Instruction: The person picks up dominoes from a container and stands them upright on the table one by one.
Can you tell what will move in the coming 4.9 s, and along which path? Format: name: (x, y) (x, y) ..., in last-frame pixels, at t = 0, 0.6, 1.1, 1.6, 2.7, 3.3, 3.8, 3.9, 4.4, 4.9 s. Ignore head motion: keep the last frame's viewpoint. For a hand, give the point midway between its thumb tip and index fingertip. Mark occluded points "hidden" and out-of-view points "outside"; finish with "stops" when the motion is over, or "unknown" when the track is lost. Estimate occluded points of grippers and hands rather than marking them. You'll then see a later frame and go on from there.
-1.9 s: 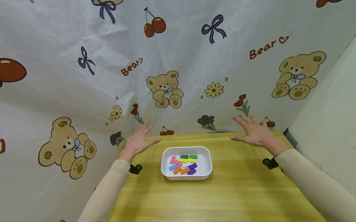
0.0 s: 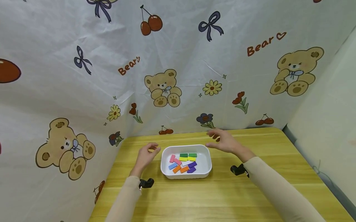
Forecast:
right hand: (208, 140) (199, 148) (195, 154) (192, 157) (191, 164) (193, 165) stops

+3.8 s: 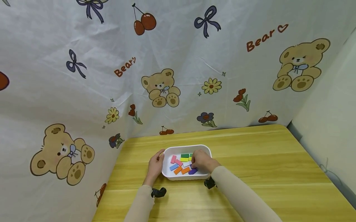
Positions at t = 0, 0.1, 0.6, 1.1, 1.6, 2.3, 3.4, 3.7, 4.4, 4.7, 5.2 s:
purple domino: (193, 166) (193, 166) (193, 167) (192, 165) (192, 162) (190, 155) (200, 147) (202, 146) (213, 146) (215, 150) (216, 152)
right hand: (194, 166) (194, 166) (193, 167) (193, 167) (193, 164) (191, 157) (202, 149) (205, 148) (215, 148) (218, 152) (218, 154)

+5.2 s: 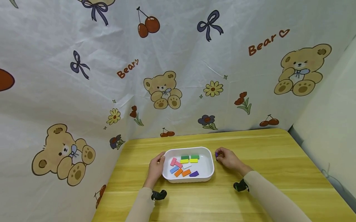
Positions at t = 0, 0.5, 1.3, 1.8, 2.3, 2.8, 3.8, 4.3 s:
right hand: (219, 157) (218, 157) (216, 152) (209, 152) (199, 157) (192, 161) (192, 170) (192, 174)

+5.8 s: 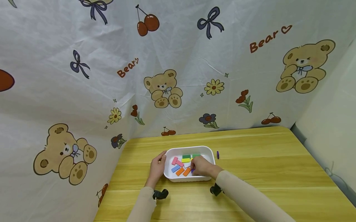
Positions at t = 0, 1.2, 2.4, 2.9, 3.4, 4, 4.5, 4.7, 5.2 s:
purple domino: (193, 170) (190, 159) (201, 153) (207, 150) (214, 147) (219, 146) (222, 147) (222, 148) (221, 152)
right hand: (194, 174) (190, 161) (202, 155) (208, 152) (215, 148) (221, 147) (224, 148) (224, 150) (223, 153)

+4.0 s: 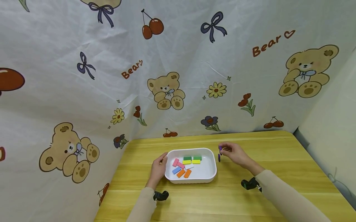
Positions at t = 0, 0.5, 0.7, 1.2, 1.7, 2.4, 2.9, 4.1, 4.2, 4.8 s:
purple domino: (220, 148) (223, 149) (223, 151) (223, 154) stops
right hand: (222, 149) (225, 151) (225, 153) (225, 156) (225, 158) (224, 154) (218, 154) (198, 157) (197, 157) (194, 158)

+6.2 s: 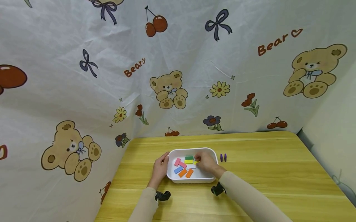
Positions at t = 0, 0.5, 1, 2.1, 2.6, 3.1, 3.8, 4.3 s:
yellow domino: (196, 162) (196, 163) (196, 164) (194, 164) (192, 161) (194, 158) (201, 154) (209, 152)
right hand: (198, 163) (198, 163) (197, 165) (194, 165) (192, 162) (194, 159) (203, 156) (211, 154)

